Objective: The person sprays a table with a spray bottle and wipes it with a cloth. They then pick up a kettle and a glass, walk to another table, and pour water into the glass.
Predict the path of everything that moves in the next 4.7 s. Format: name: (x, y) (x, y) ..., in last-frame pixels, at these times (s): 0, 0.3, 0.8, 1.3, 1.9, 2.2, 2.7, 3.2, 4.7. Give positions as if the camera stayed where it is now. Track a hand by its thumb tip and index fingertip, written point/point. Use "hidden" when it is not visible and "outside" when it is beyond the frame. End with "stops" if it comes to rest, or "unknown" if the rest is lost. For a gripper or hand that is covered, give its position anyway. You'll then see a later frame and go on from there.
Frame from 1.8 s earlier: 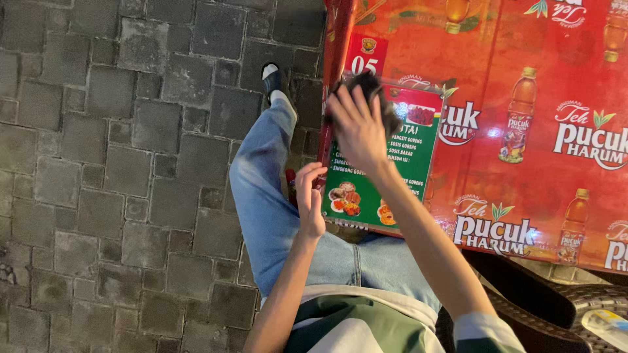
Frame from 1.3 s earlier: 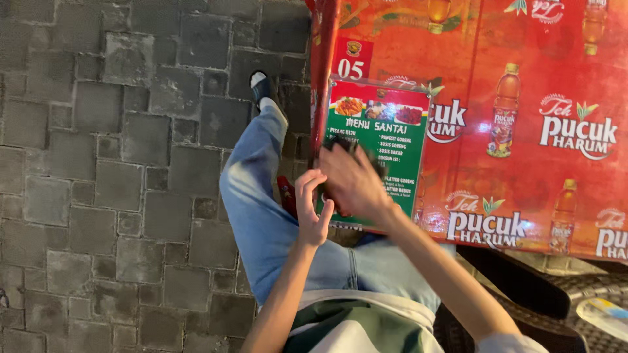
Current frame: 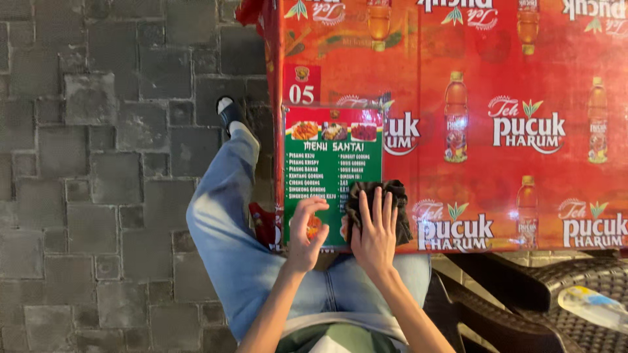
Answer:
dark cleaning cloth: (378, 210) (349, 174) (401, 89) (339, 22) (343, 24) (461, 79) (486, 115) (457, 196) (417, 225)
left hand: (327, 225)/(325, 207) (326, 196)/(323, 179) (316, 142)/(314, 128) (308, 111)/(309, 101) (335, 103)/(341, 99) (365, 119)/(369, 118) (381, 157)/(384, 152) (398, 205)/(401, 200) (409, 218)/(397, 189)
right hand: (356, 226)/(365, 192) (325, 197)/(324, 162) (375, 91)/(398, 58) (324, 37)/(323, 4) (322, 37)/(323, 2) (435, 81)/(459, 50) (459, 114)/(478, 87) (435, 203)/(448, 181) (436, 235)/(452, 217)

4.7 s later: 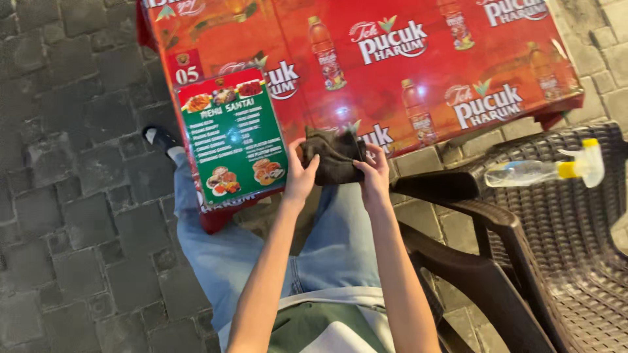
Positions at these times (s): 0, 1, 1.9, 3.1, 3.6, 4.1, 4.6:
dark cleaning cloth: (334, 157) (352, 131) (354, 138) (353, 134) (505, 188) (466, 176) (340, 172)
clear spray bottle with yellow nozzle: (543, 172) (543, 172) (543, 172) (543, 172) (540, 191) (505, 173) (364, 167)
left hand: (321, 151)/(302, 129) (355, 155)/(349, 127) (349, 167)/(350, 158) (360, 152)/(358, 121) (493, 198)/(495, 177) (475, 189)/(475, 162) (354, 181)/(362, 152)
right hand: (355, 160)/(365, 141) (374, 147)/(382, 129) (385, 165)/(385, 159) (391, 151)/(402, 128) (523, 199)/(587, 191) (501, 170)/(522, 173) (354, 172)/(371, 164)

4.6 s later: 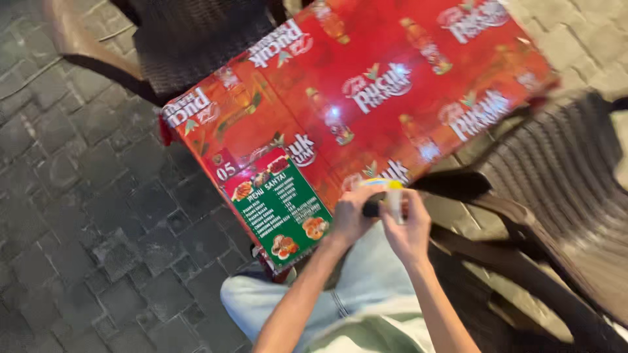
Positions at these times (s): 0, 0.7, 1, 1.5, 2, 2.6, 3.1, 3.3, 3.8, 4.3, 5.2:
dark cleaning cloth: (372, 206) outside outside (333, 352) (332, 344) (301, 343) (108, 304) outside outside outside outside
clear spray bottle with yellow nozzle: (390, 195) outside outside outside outside outside (88, 307) outside outside outside outside
brown woven plastic armchair: (491, 289) (491, 289) outside outside outside outside outside outside hidden hidden hidden
left hand: (386, 209)/(385, 186) outside outside outside/(342, 346) outside/(341, 336) outside/(310, 335) (117, 314)/(122, 282) (1, 288)/outside outside outside outside
right hand: (383, 204)/(394, 193) outside outside (321, 339)/(332, 339) (317, 342)/(343, 323) outside/(317, 347) (109, 302)/(118, 270) outside outside outside outside

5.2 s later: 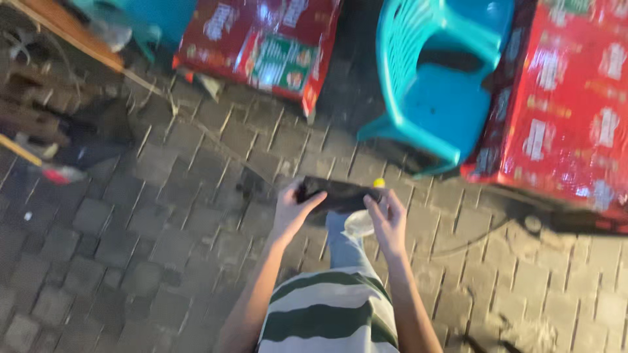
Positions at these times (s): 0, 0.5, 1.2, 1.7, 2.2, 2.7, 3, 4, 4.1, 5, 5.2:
dark cleaning cloth: (339, 194) (337, 84) outside outside outside outside outside outside stops
clear spray bottle with yellow nozzle: (366, 214) (361, 98) outside outside outside outside outside outside outside outside outside
left hand: (323, 194)/(319, 183) (318, 99)/(319, 101) outside outside outside outside outside outside outside outside outside
right hand: (366, 198)/(369, 191) (362, 80)/(375, 86) outside outside outside outside outside outside outside outside outside

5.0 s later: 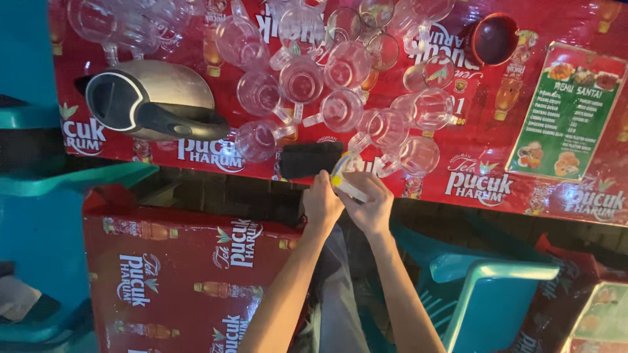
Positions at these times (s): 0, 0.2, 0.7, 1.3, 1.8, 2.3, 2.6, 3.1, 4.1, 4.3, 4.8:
clear spray bottle with yellow nozzle: (349, 178) (351, 178) (336, 169) (336, 169) (336, 169) (336, 169) (336, 169) (336, 169) (336, 169) (336, 169) hidden
clear glass mug: (257, 141) (257, 141) (257, 141) (253, 138) (248, 162) (233, 167) (184, 175) (159, 210) outside outside outside
steel kettle with black handle: (147, 99) (147, 99) (147, 99) (147, 99) (147, 99) (147, 99) (147, 99) (138, 91) (144, 320) outside outside
left hand: (351, 182)/(331, 175) (356, 193)/(332, 174) (327, 194)/(321, 198) (293, 137)/(240, 129) (286, 156)/(244, 154) (266, 169)/(223, 150) (245, 168)/(187, 158) (231, 192)/(178, 187) outside outside outside
right hand: (338, 190)/(350, 174) (343, 192)/(373, 160) (380, 196)/(379, 183) (285, 167)/(293, 136) (286, 152)/(291, 138) (270, 155)/(275, 156) (206, 128)/(214, 89) (182, 111)/(200, 120) (209, 292)/(226, 283) outside outside

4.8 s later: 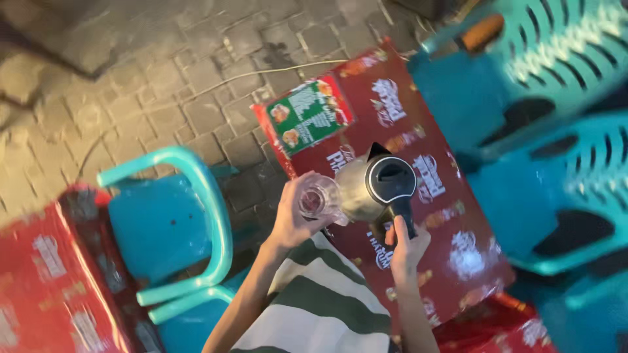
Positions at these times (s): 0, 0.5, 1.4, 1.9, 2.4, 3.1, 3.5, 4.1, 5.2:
clear glass mug: (318, 199) (199, 153) (42, 23) outside outside outside outside outside outside
steel kettle with black handle: (375, 187) (252, 110) outside outside outside outside outside outside outside
left hand: (334, 216)/(312, 171) (223, 155)/(178, 131) (68, 13)/(14, 21) outside outside outside outside outside outside
right hand: (399, 218)/(392, 234) (288, 120)/(296, 140) outside outside outside outside outside outside outside

